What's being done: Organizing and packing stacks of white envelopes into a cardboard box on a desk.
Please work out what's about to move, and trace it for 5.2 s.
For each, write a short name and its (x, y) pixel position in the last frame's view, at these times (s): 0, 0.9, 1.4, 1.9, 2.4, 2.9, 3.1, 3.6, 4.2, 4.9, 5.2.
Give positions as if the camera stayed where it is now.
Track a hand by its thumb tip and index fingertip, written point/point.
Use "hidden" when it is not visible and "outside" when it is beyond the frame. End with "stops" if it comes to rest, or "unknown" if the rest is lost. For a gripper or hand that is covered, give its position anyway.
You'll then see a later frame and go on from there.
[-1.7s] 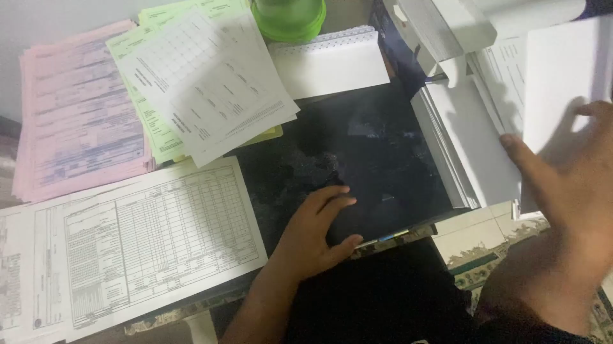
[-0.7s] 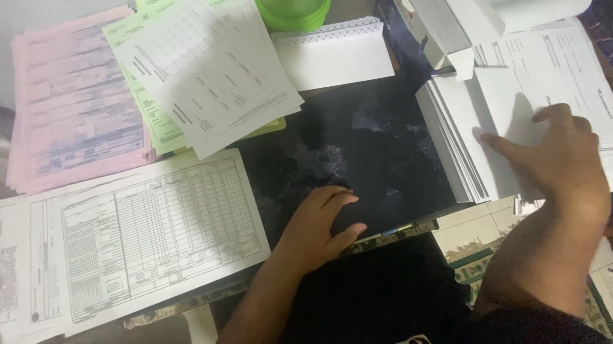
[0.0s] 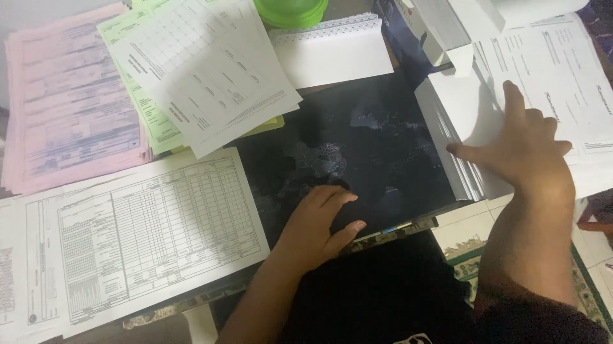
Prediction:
bundle of white envelopes: (466, 134) (466, 132) (464, 134) (463, 136) (465, 140) (466, 144) (468, 144) (454, 155) (341, 184) (346, 190) (342, 183)
left hand: (360, 224)/(356, 199) (361, 224)/(356, 201) (359, 224)/(355, 199) (360, 224)/(356, 198) (359, 223)/(356, 199) (357, 222)/(356, 200) (357, 223)/(357, 200) (358, 221)/(356, 199) (299, 198)/(291, 178) (289, 223)/(253, 178) (296, 210)/(262, 173)
right hand: (446, 148)/(511, 85) (450, 150)/(497, 88) (446, 149)/(486, 91) (444, 153)/(481, 114) (460, 161)/(486, 130) (449, 170)/(482, 96) (452, 168)/(479, 116) (459, 194)/(456, 104) (344, 227)/(325, 164) (407, 169)/(401, 143) (393, 149)/(400, 141)

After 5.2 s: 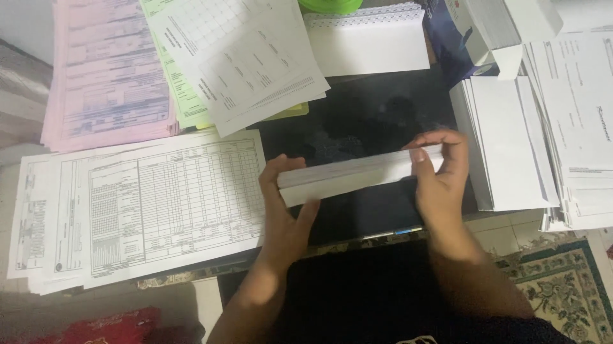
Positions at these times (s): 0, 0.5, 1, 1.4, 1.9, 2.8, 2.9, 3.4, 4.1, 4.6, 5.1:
bundle of white envelopes: (361, 175) (360, 177) (354, 172) (352, 176) (354, 178) (354, 178) (354, 178) (354, 178) (349, 187) (350, 204) (350, 203)
blue and white cardboard envelope box: (474, 33) (474, 33) (474, 33) (474, 33) (474, 33) (482, 20) (496, 18) (533, 13) (353, 103) (333, 124) (337, 120)
left hand: (311, 197)/(282, 156) (297, 185)/(293, 177) (297, 193)/(278, 170) (308, 204)/(266, 155) (332, 206)/(304, 166) (340, 209)/(308, 167) (341, 208)/(309, 167) (347, 217)/(319, 167) (344, 223)/(312, 159) (341, 246)/(317, 174) (341, 249)/(315, 182)
right hand: (420, 147)/(428, 139) (420, 169)/(427, 153) (408, 180)/(420, 152) (403, 182)/(417, 138) (491, 89)/(527, 36) (508, 29)/outside (526, 28)/outside (587, 25)/(568, 28) (423, 135)/(432, 82) (396, 135)/(390, 102) (435, 155)/(463, 119)

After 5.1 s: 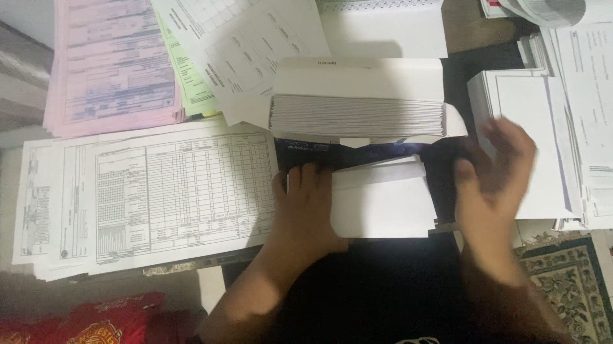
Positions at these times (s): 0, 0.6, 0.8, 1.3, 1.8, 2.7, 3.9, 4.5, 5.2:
bundle of white envelopes: (364, 201) (371, 206) (371, 206) (373, 192) (370, 187) (378, 193) (469, 184) (564, 135) (544, 99)
left hand: (350, 246)/(329, 177) (348, 237)/(341, 175) (366, 243)/(340, 179) (317, 205)/(291, 170) (317, 203)/(303, 179) (323, 201)/(339, 198) (356, 159)/(342, 106) (326, 148)/(349, 110) (332, 149)/(346, 117)
right hand: (463, 160)/(500, 123) (420, 204)/(439, 149) (414, 202)/(427, 184) (413, 190)/(433, 176) (415, 191)/(430, 170) (429, 250)/(442, 169) (515, 220)/(498, 197) (585, 174)/(562, 185) (596, 112)/(584, 83)

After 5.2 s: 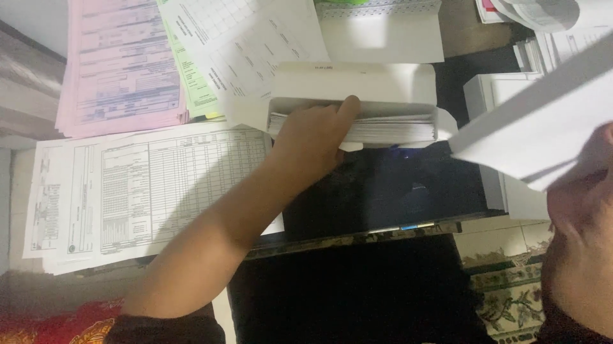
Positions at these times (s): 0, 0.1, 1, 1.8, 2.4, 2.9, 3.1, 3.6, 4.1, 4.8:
bundle of white envelopes: (551, 115) (546, 90) (413, 46) (358, 70) (353, 85) (348, 72) (347, 70) (348, 77) (349, 79) (347, 88)
left hand: (332, 150)/(346, 118) (340, 157)/(347, 120) (342, 152)/(357, 121) (318, 143)/(333, 129) (326, 140)/(332, 138) (326, 117)/(343, 110) (329, 123)/(337, 129) (326, 119)/(332, 119) (320, 114)/(326, 116) (317, 115)/(325, 118)
right hand: (602, 128)/(593, 100) (585, 119)/(597, 129) (431, 57)/(450, 58) (399, 87)/(421, 80) (390, 95)/(403, 82) (391, 81)/(410, 76) (389, 80)/(397, 69) (388, 85)/(409, 76) (391, 92)/(403, 81) (355, 100)/(356, 91)

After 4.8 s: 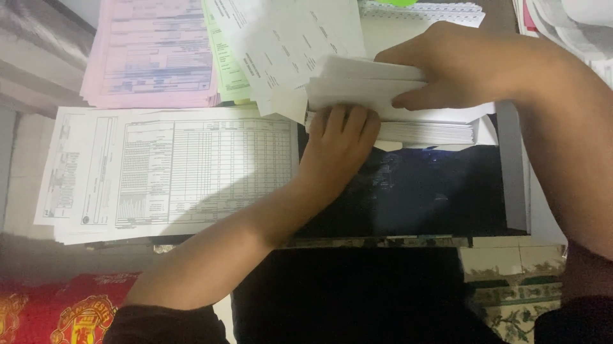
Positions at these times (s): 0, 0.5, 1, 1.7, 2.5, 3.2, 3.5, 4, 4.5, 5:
bundle of white envelopes: (395, 91) (397, 89) (396, 87) (395, 83) (402, 91) (402, 95) (401, 94) (408, 95) (405, 90) (406, 91)
left hand: (357, 115)/(365, 119) (353, 126)/(371, 116) (355, 128)/(374, 116) (327, 94)/(339, 44) (326, 106)/(333, 62) (327, 113)/(326, 99) (324, 118)/(323, 69) (321, 111)/(325, 103) (360, 118)/(381, 94) (366, 124)/(387, 111)
right hand: (402, 104)/(404, 96) (399, 98)/(393, 95) (399, 99)/(396, 98) (411, 94)/(384, 65) (468, 108)/(463, 89) (467, 110)/(463, 91) (466, 114)/(466, 91) (448, 111)/(452, 58) (467, 86)/(455, 76) (452, 98)/(422, 80)

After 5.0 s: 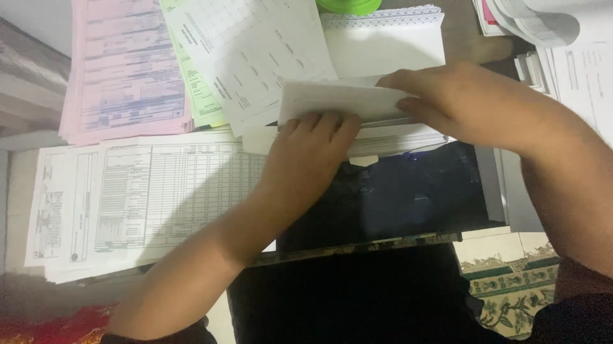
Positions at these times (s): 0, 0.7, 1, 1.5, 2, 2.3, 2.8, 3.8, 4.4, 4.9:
bundle of white envelopes: (362, 103) (361, 102) (359, 104) (356, 119) (355, 123) (354, 123) (356, 124) (361, 118) stops
left hand: (330, 137)/(346, 124) (325, 137)/(341, 136) (338, 133)/(349, 123) (368, 188)/(357, 129) (370, 176)/(355, 135) (373, 181)/(357, 131) (373, 185)/(358, 128) (321, 120)/(324, 118) (318, 133)/(330, 140) (299, 142)/(322, 136)
right hand: (405, 106)/(378, 91) (426, 90)/(411, 104) (428, 91)/(414, 101) (398, 111)/(377, 112) (371, 112)/(374, 115) (369, 120)/(359, 105) (383, 116)/(383, 117) (411, 112)/(408, 107) stops

